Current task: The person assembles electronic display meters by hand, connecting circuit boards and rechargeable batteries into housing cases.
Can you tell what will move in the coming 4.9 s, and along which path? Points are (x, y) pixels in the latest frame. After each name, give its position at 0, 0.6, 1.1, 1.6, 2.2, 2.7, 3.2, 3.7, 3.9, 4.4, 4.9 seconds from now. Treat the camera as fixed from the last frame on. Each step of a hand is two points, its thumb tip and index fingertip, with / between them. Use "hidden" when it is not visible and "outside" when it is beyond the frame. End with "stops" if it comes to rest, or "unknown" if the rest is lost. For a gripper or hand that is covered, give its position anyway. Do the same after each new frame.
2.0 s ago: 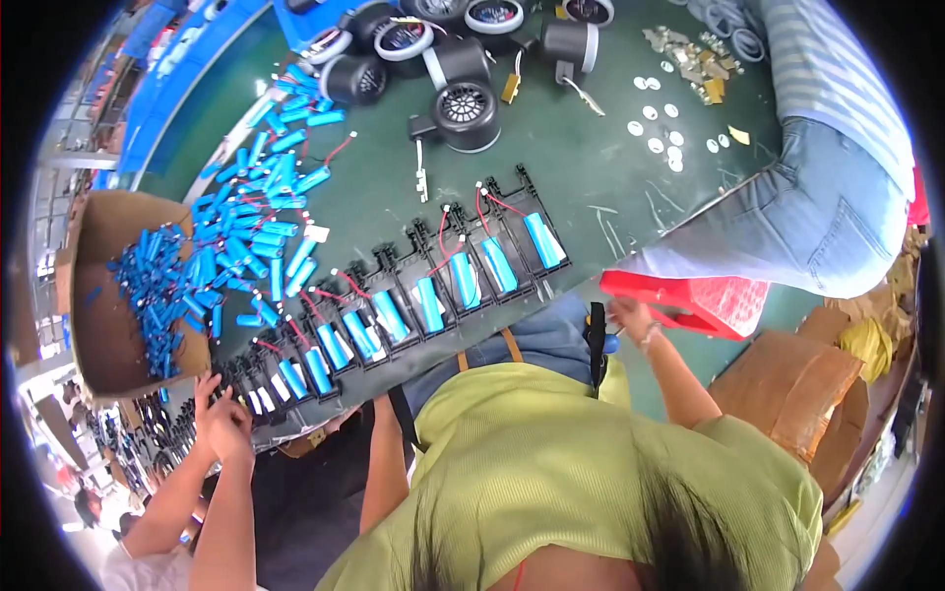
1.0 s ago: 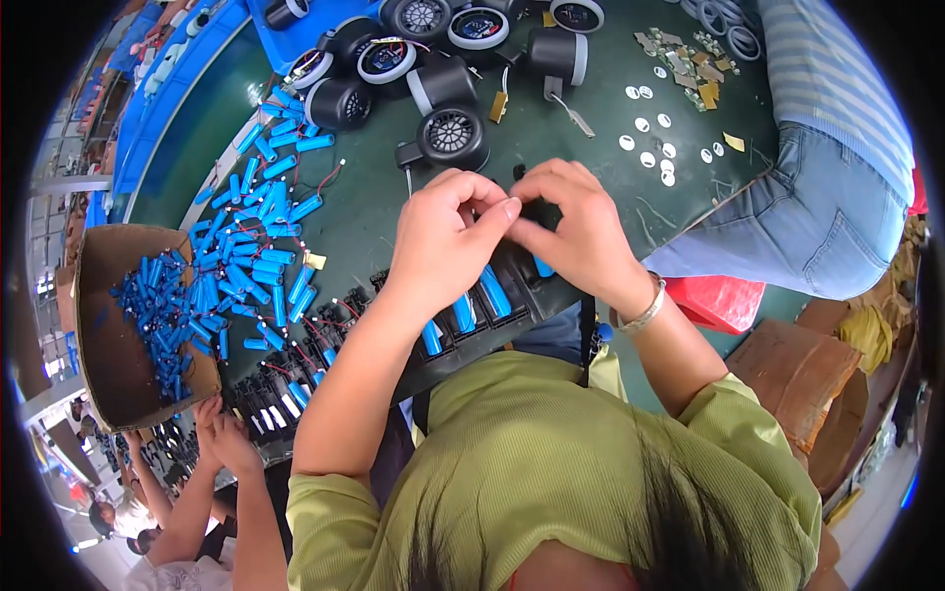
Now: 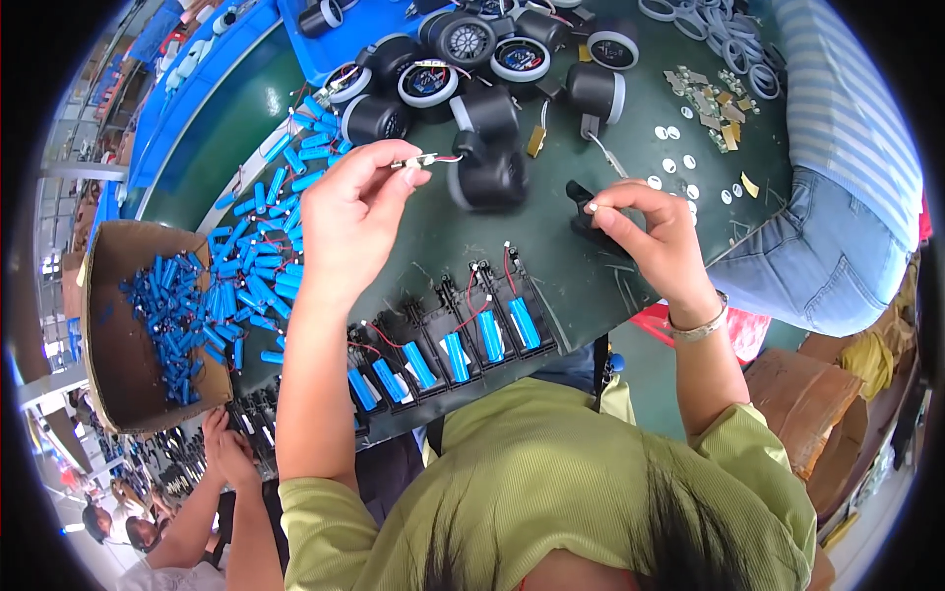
black round display housing with grey rim and wired board: (489, 177) (452, 197) (440, 178) (442, 184) (440, 185) (447, 187) (449, 197) (448, 188) (456, 99) (435, 42) (385, 135)
black holder with blue battery: (608, 229) (608, 208) (562, 214) (559, 222) (550, 230) (564, 233) (559, 233) (555, 234) (531, 233) (522, 299) (497, 327)
left hand: (408, 174)/(414, 154) (507, 296)/(522, 247) (500, 197)/(495, 191) (498, 209)/(492, 202) (485, 221)/(488, 198) (493, 236)/(510, 208) (481, 259)/(495, 229) (488, 272)/(507, 242) (481, 245)/(488, 199) (477, 293)/(512, 225) (445, 380)/(489, 316)
right hand: (597, 215)/(591, 210) (575, 198)/(573, 189) (529, 205)/(527, 196) (524, 211)/(521, 205) (526, 222)/(517, 210) (534, 231)/(523, 222) (483, 173)/(470, 158) (474, 214)/(436, 158) (488, 138)/(448, 48) (410, 144)/outside (400, 240)/(314, 2)

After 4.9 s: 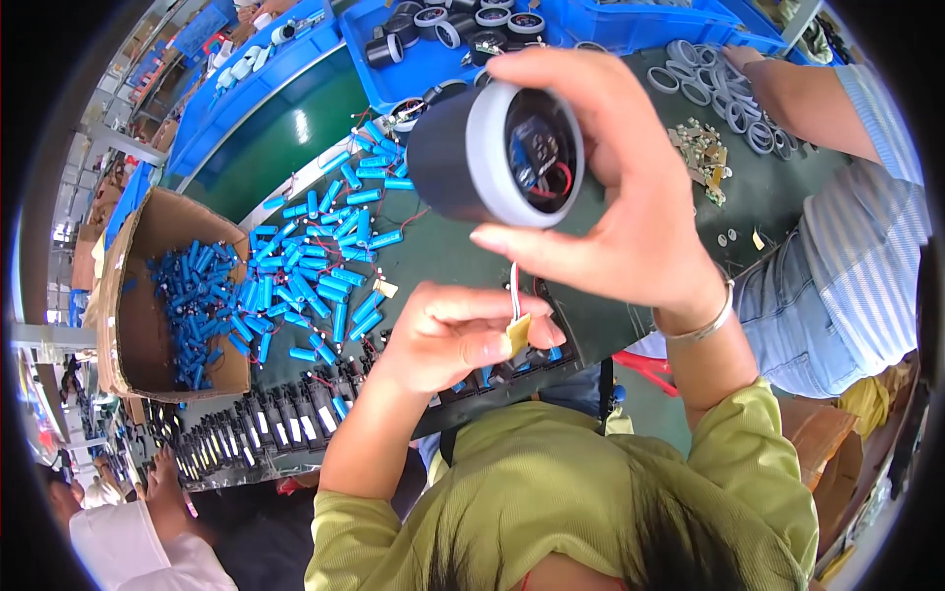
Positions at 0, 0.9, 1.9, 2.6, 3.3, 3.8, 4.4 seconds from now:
black round display housing with grey rim and wired board: (495, 155) (480, 204) (301, 112) (293, 121) (258, 169) stops
black holder with blue battery: (543, 313) hidden (354, 281) (269, 152) (239, 202) stops
black holder with blue battery: (552, 349) (552, 349) (552, 349) (552, 349) (552, 349) (549, 324) (563, 313)
left hand: (500, 351)/(538, 303) (474, 372)/(506, 324) (348, 251)/(373, 212) (270, 125)/(274, 127) (494, 264)/(497, 253) (542, 269)/(542, 263) (528, 201)/(537, 148)
right hand: (498, 226)/(501, 63) (455, 260)/(462, 124) (331, 163)/(298, 70) (292, 88)/(313, 57) (528, 295)/(549, 268) (547, 282)/(551, 268) (566, 272)/(561, 264)

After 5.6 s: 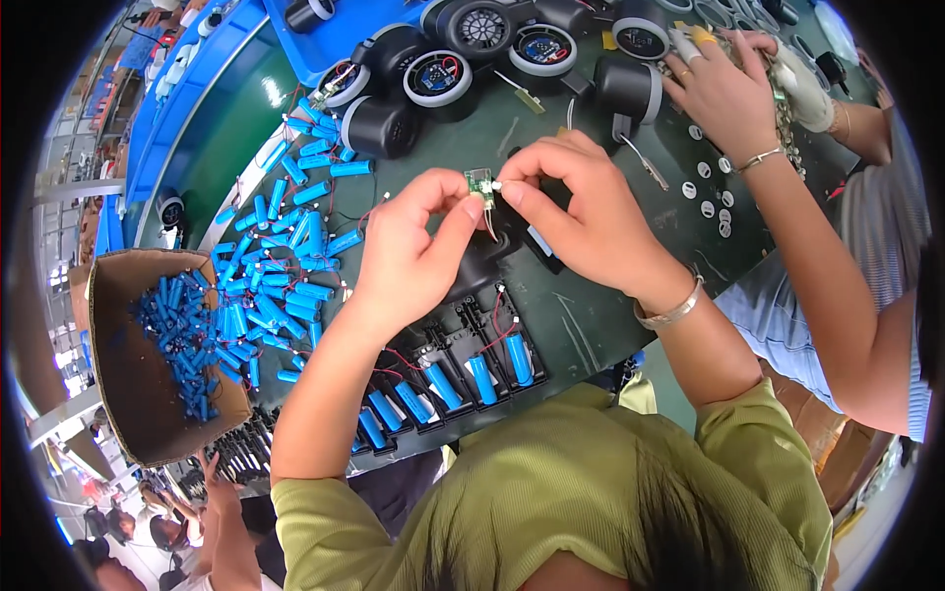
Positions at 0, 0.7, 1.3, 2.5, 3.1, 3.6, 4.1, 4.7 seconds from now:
black round display housing with grey rim and wired board: (477, 263) (492, 259) (505, 250) (488, 250) (426, 268) (481, 351) (457, 397) (366, 385)
black holder with blue battery: (543, 241) (556, 221) (534, 213) (442, 163) (392, 190) (401, 324) (390, 323) (344, 311)
left hand: (474, 203)/(473, 204) (489, 215)/(477, 210) (497, 218)/(486, 207) (418, 168)/(436, 168) (275, 259)/(329, 221) (294, 373)/(340, 318) (291, 390)/(337, 346) (266, 377)/(297, 336)
right hand: (513, 193)/(514, 188) (528, 209)/(528, 205) (529, 221)/(523, 212) (507, 281)/(503, 207) (484, 256)/(452, 187) (491, 404)/(488, 252) (477, 414)/(459, 317) (423, 397)/(368, 299)

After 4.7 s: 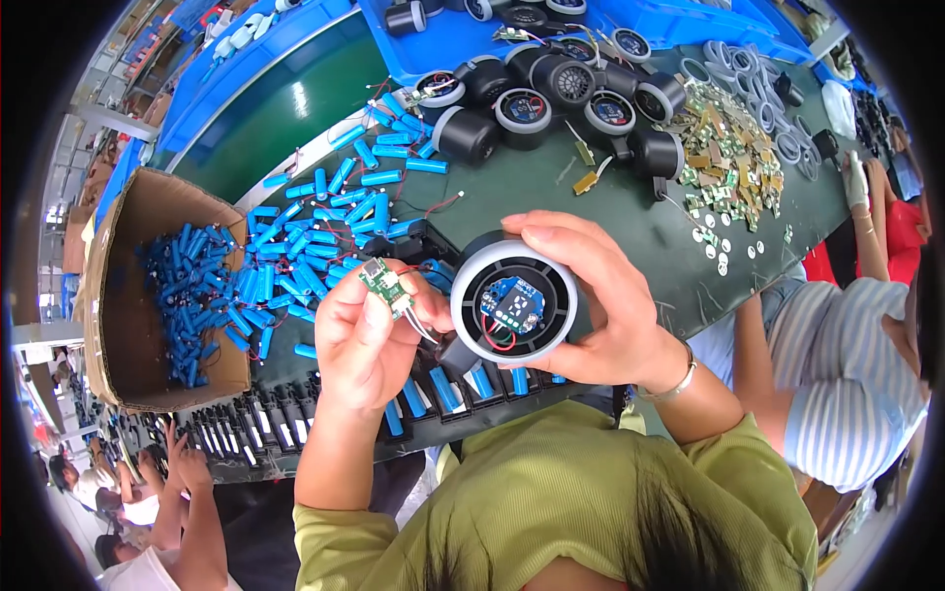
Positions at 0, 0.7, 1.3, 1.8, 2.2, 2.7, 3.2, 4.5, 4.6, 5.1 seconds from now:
black round display housing with grey rim and wired board: (512, 300) (384, 157) (276, 115) stops
black round display housing with grey rim and wired board: (610, 114) (610, 114) (610, 114) (610, 114) (610, 114) (610, 114) (606, 184) (603, 265) stops
black holder with blue battery: (436, 270) (335, 167) (282, 157) (247, 153) (247, 153) (247, 153) (247, 153) (247, 153) (247, 153) hidden
black holder with blue battery: (557, 375) (557, 375) (557, 375) (557, 375) (579, 323) (603, 303) (624, 290) hidden hidden (623, 294)
left hand: (365, 301)/(406, 271) (273, 181)/(311, 168) (199, 128)/(201, 128) (545, 303)/(538, 285) (552, 259)/(540, 259) (582, 215)/(576, 207) (535, 200)/(538, 183) (569, 264)/(577, 244) stops
right hand: (508, 351)/(522, 234) (406, 231)/(402, 102) (483, 177)/(477, 144) (580, 317)/(585, 303) (573, 297)/(582, 268) (594, 269)/(594, 259) (611, 273)/(605, 265) (602, 263)/(609, 255) (602, 266)/(608, 258) (595, 283)/(596, 269)

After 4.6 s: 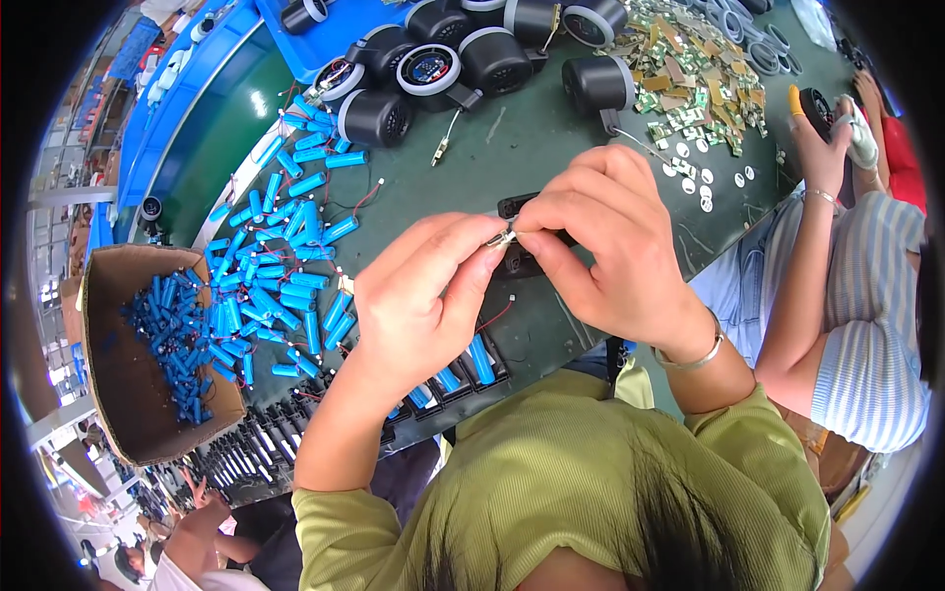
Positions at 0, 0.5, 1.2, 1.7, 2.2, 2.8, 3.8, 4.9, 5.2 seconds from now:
black round display housing with grey rim and wired board: (518, 245) (523, 241) (517, 261) (506, 298) (538, 328) (533, 408) (485, 382) (216, 246) (184, 226)
black holder with blue battery: hidden (567, 265) (543, 207) (526, 232) (433, 246) (426, 318) (398, 326) (208, 189) (182, 168)
black holder with blue battery: (480, 359) (480, 359) (480, 359) (480, 359) hidden hidden hidden (481, 355) (488, 336)
left hand: (490, 245)/(494, 221) (497, 242)/(503, 219) (497, 244)/(499, 187) (435, 268)/(419, 206) (370, 340)/(340, 272) (361, 426)/(332, 328) (340, 415)/(321, 327) (260, 96)/(265, 82) (401, 154)/(394, 142)
right hand: (535, 236)/(537, 227) (532, 257)/(526, 242) (600, 209)/(599, 196) (563, 260)/(512, 251) (527, 383)/(564, 228) (527, 416)/(562, 338) (492, 393)/(499, 311) (518, 306)/(535, 293) (505, 289)/(503, 283)

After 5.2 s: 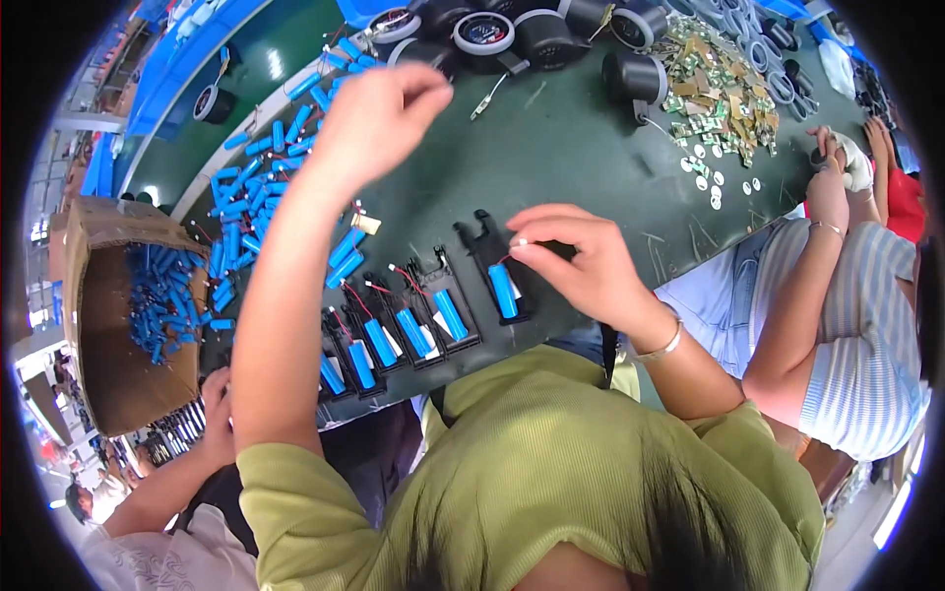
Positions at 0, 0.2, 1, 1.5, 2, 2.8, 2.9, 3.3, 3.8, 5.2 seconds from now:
black round display housing with grey rim and wired board: (483, 37) (483, 37) (524, 137) (533, 202) (539, 222) (521, 178) (518, 176) (517, 179) (545, 218) (605, 219)
black holder with blue battery: (502, 288) (543, 250) (605, 182) (582, 175) (563, 183) (574, 166) (571, 163) (560, 175) (567, 168) (483, 190)
left hand: (444, 99)/(436, 89) (476, 116)/(465, 94) (484, 152)/(481, 144) (518, 192)/(523, 159) (523, 198)/(530, 171) (534, 213)/(545, 188) (534, 211)/(546, 186) (531, 213)/(554, 186) (551, 213)/(556, 174) (433, 220)/(420, 160)
right hand: (524, 245)/(522, 239) (552, 205)/(539, 201) (583, 155)/(562, 163) (551, 179)/(556, 168) (551, 196)/(565, 185) (575, 209)/(572, 195) (574, 211)/(572, 196) (565, 222)/(564, 207) (577, 202)/(577, 185) (563, 269)/(639, 178)

